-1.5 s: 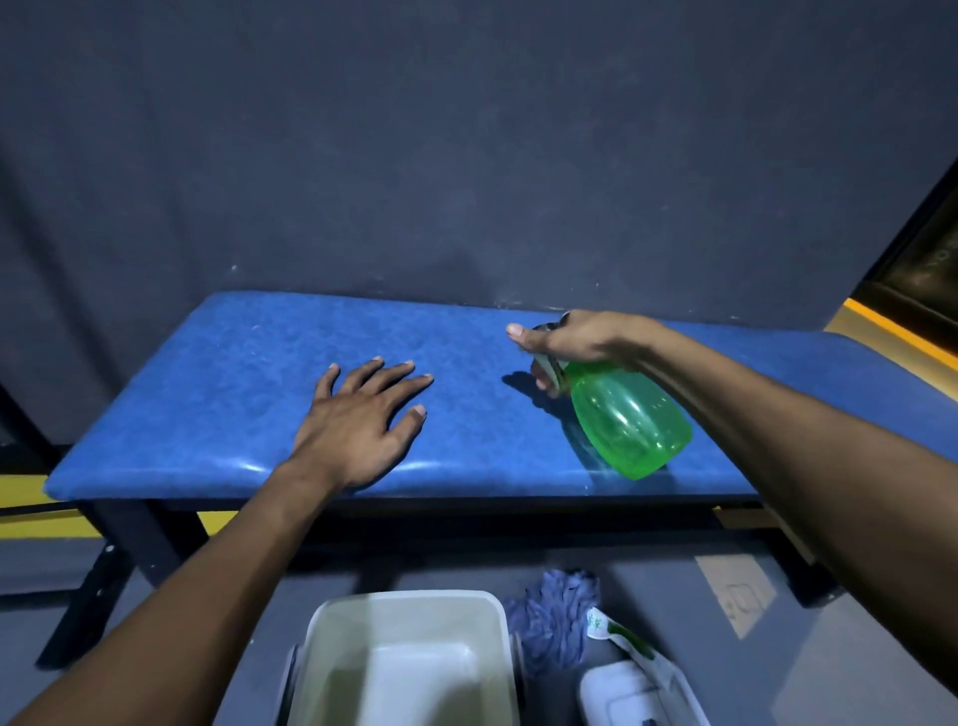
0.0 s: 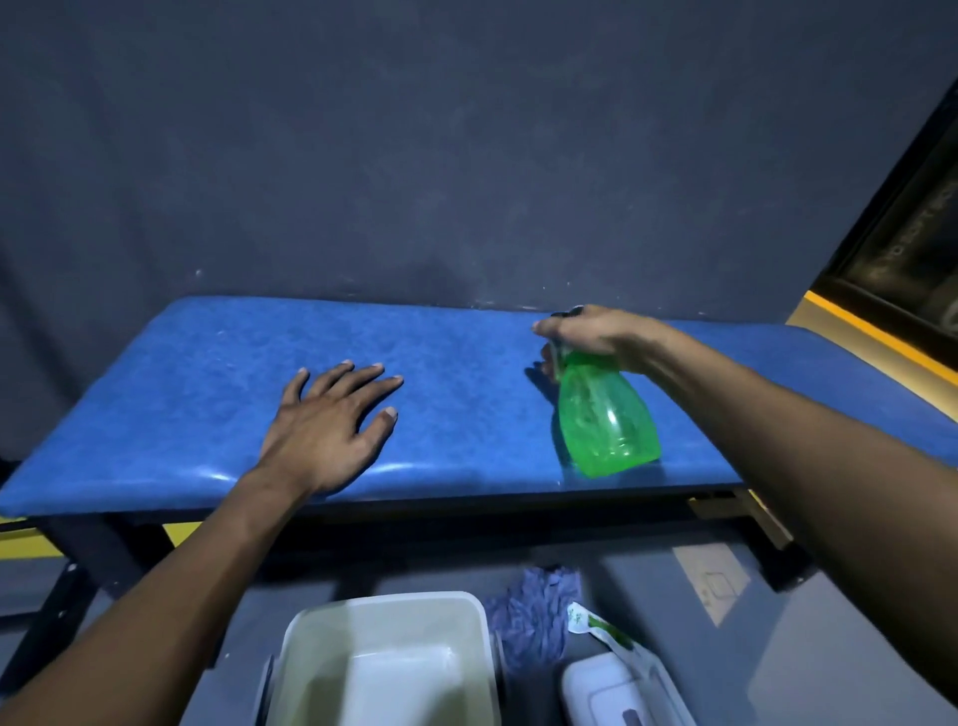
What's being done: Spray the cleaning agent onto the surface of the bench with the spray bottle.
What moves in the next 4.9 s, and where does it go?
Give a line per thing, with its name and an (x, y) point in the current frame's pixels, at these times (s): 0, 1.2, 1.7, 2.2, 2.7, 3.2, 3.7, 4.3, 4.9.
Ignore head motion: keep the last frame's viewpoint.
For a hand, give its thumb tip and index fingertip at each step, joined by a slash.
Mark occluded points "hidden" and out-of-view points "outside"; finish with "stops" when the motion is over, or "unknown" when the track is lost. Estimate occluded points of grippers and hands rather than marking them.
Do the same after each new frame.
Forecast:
green spray bottle: (599, 404) (545, 412) (592, 492) (628, 524) (647, 517) (679, 520) (686, 533) (605, 544) (605, 662)
right hand: (536, 327)/(543, 349) (474, 304)/(488, 339) (523, 369)/(538, 417) (575, 388)/(576, 425) (600, 398)/(608, 419) (614, 402)/(613, 428) (623, 398)/(625, 450) (546, 409)/(550, 452) (585, 596)/(614, 560)

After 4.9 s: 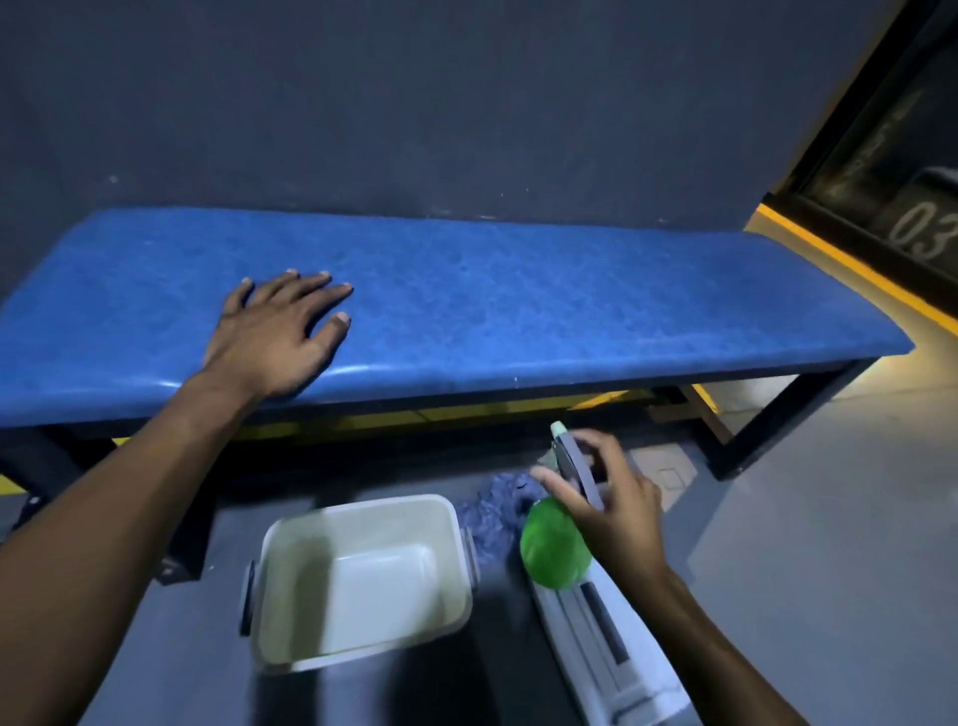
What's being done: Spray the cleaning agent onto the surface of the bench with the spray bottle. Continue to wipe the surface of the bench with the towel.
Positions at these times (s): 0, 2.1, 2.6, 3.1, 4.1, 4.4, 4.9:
green spray bottle: (557, 527) (491, 533) stops
blue-purple towel: (498, 512) (631, 278) (402, 250) (543, 251) (409, 224) (414, 289) (371, 266)
left hand: (341, 314)/(343, 282) (340, 307)/(337, 270) (333, 307)/(317, 271) (330, 308)/(317, 269) (329, 307)/(300, 267) stops
right hand: (539, 474)/(567, 443) (659, 250)/(663, 227) (353, 268)/(382, 249) (531, 257)/(535, 269) (383, 234)/(388, 251) (433, 310)/(420, 285) (376, 279)/(374, 264)

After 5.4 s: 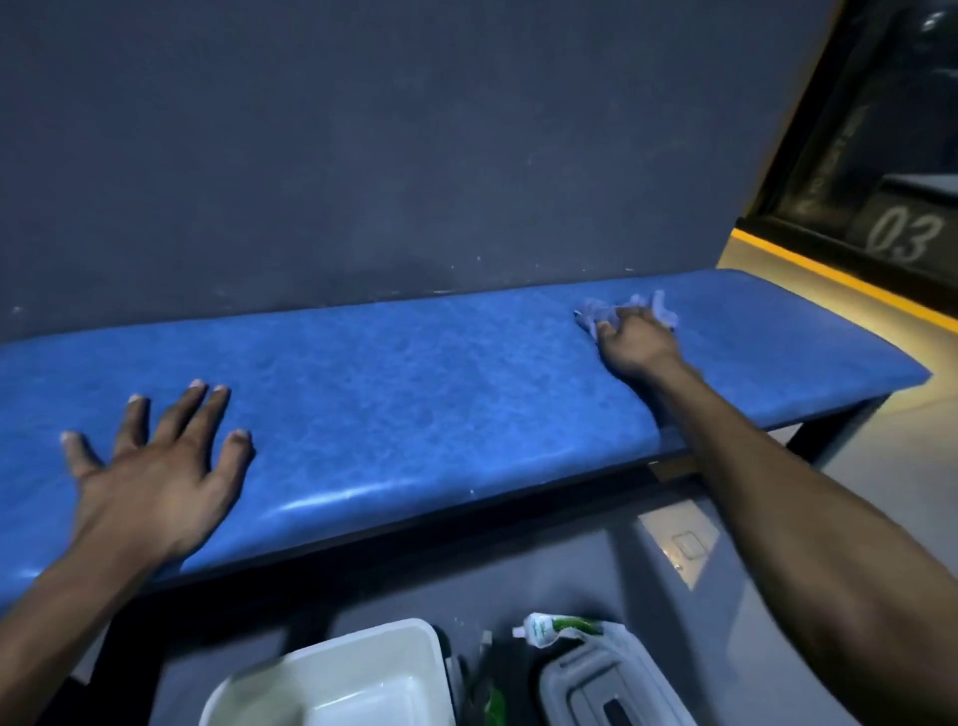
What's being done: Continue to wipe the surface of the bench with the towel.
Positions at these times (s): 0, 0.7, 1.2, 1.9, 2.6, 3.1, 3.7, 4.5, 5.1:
blue-purple towel: (623, 316) (583, 299) (574, 356) (482, 377) (294, 366) (334, 420) (404, 338) (398, 324) (510, 384)
left hand: (238, 430)/(220, 391) (238, 426)/(221, 380) (241, 428)/(222, 383) (239, 430)/(217, 384) (221, 433)/(200, 387) (213, 433)/(204, 390) (245, 438)/(274, 390) (281, 419)/(279, 370) (276, 419)/(274, 369)
right hand: (600, 320)/(612, 333) (550, 308)/(558, 323) (584, 372)/(565, 377) (500, 399)/(482, 385) (305, 374)/(298, 368) (357, 458)/(337, 414) (406, 359)/(398, 344) (388, 347)/(384, 346) (499, 419)/(494, 392)

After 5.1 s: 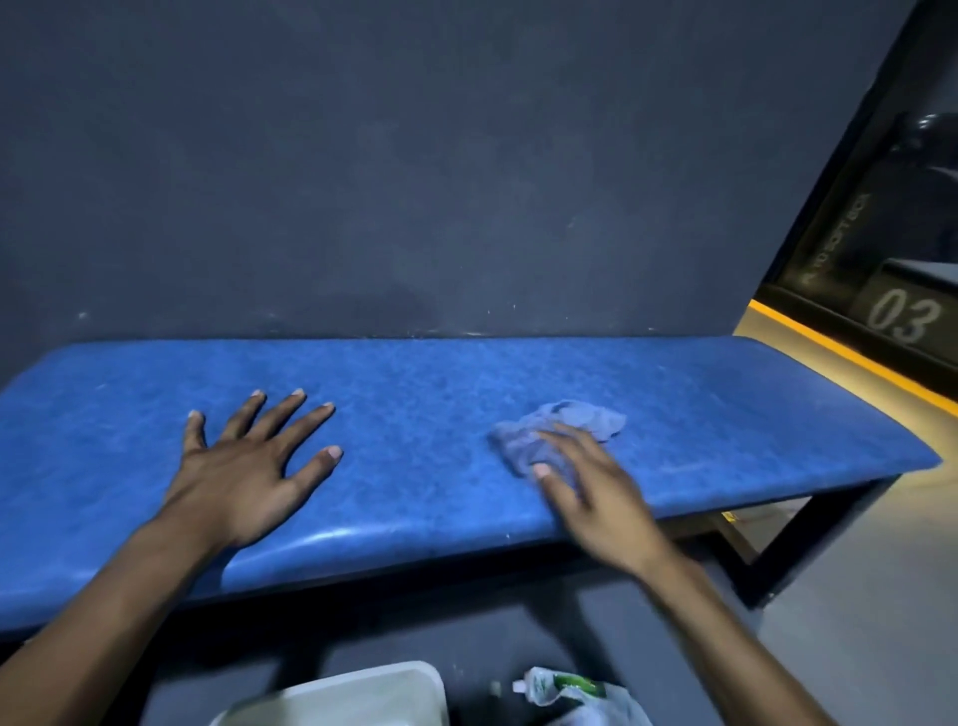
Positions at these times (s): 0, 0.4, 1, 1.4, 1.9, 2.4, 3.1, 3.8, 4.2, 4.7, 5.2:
blue-purple towel: (551, 434) (541, 434) (504, 441) (571, 351) (486, 431) (335, 423) (364, 443) (407, 437) (473, 368) (544, 408) (501, 422)
left hand: (331, 448)/(327, 398) (323, 450)/(322, 402) (322, 450)/(324, 401) (327, 446)/(332, 397) (311, 438)/(286, 394) (257, 443)/(258, 403) (260, 431)/(259, 391) (276, 430)/(279, 392) (290, 427)/(289, 391) (314, 439)/(309, 394) (327, 448)/(335, 402)
right hand: (540, 468)/(532, 440) (556, 463)/(548, 436) (516, 460)/(500, 439) (553, 353)/(547, 369) (503, 448)/(485, 430) (354, 446)/(343, 421) (393, 464)/(376, 431) (429, 462)/(411, 432) (465, 381)/(460, 368) (562, 419)/(549, 409) (516, 445)/(497, 424)

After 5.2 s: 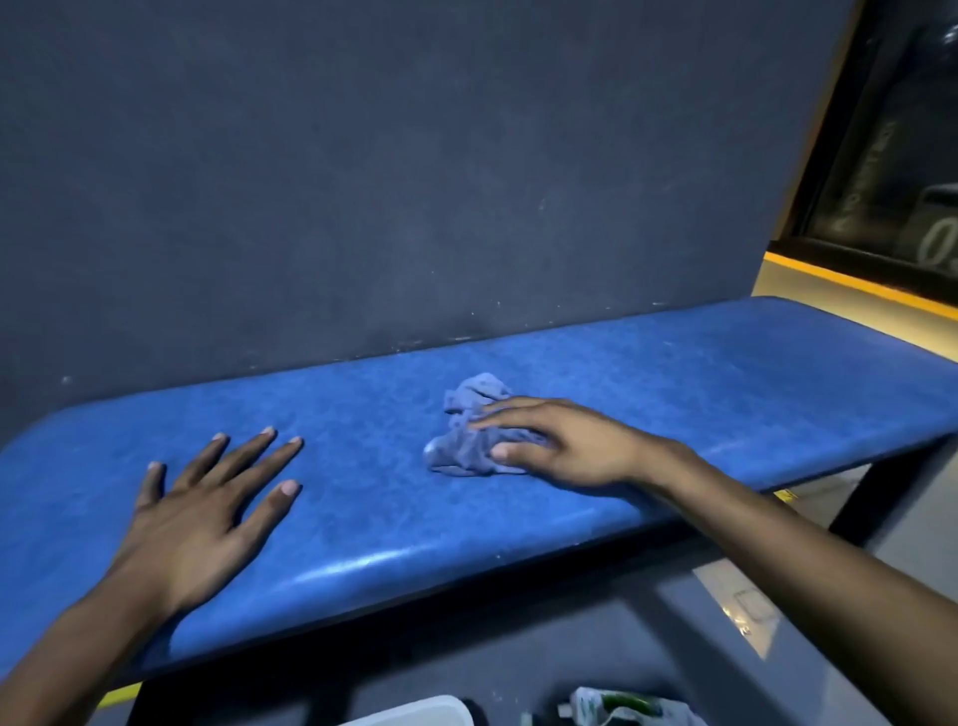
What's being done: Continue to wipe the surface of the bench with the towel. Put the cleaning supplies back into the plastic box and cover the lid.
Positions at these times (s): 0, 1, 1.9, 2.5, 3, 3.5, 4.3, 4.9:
blue-purple towel: (476, 430) (445, 362) (388, 606) outside stops
white and green refill pouch: (620, 707) (620, 707) (620, 707) (620, 707) hidden hidden (601, 716) (481, 719)
left hand: (284, 483)/(296, 433) (289, 481)/(293, 430) (202, 697)/(233, 610) outside outside outside outside outside/(354, 701)
right hand: (498, 453)/(478, 432) (432, 385)/(433, 380) outside/(356, 653) (465, 720)/(517, 673) outside/(547, 698) outside/(379, 717) outside/(601, 691) (468, 714)/(488, 673)

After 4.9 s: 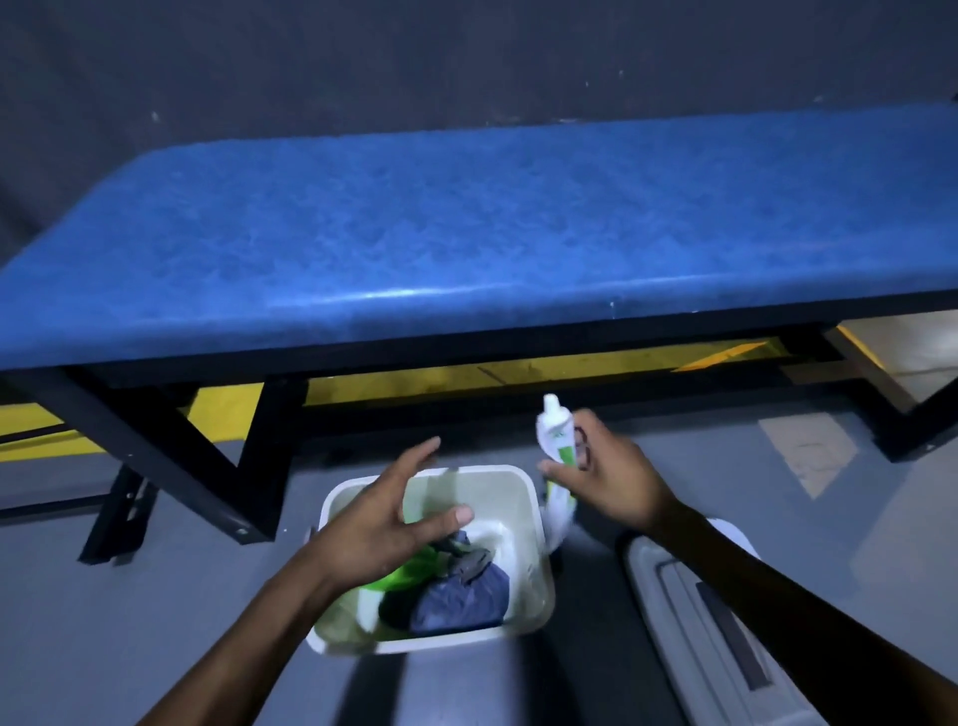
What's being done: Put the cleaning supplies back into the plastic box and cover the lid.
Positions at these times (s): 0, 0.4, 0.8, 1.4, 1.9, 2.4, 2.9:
white and green refill pouch: (558, 467) (417, 503) (426, 534) (430, 630) hidden hidden hidden
white plastic box lid with grey handle: (724, 632) (724, 632) (733, 643) (710, 621) (382, 555) (386, 564) (394, 563)
left hand: (469, 516)/(443, 436) (441, 511)/(444, 501) (422, 555)/(411, 488) (331, 478)/(331, 447) (277, 500)/(276, 502) (326, 551)/(319, 583) (313, 562)/(311, 566)
right hand: (543, 467)/(563, 441) (477, 444)/(484, 431) (706, 603)/(722, 585) (694, 615)/(729, 612) (430, 553)/(427, 531) (415, 562)/(417, 538) (457, 528)/(454, 512)

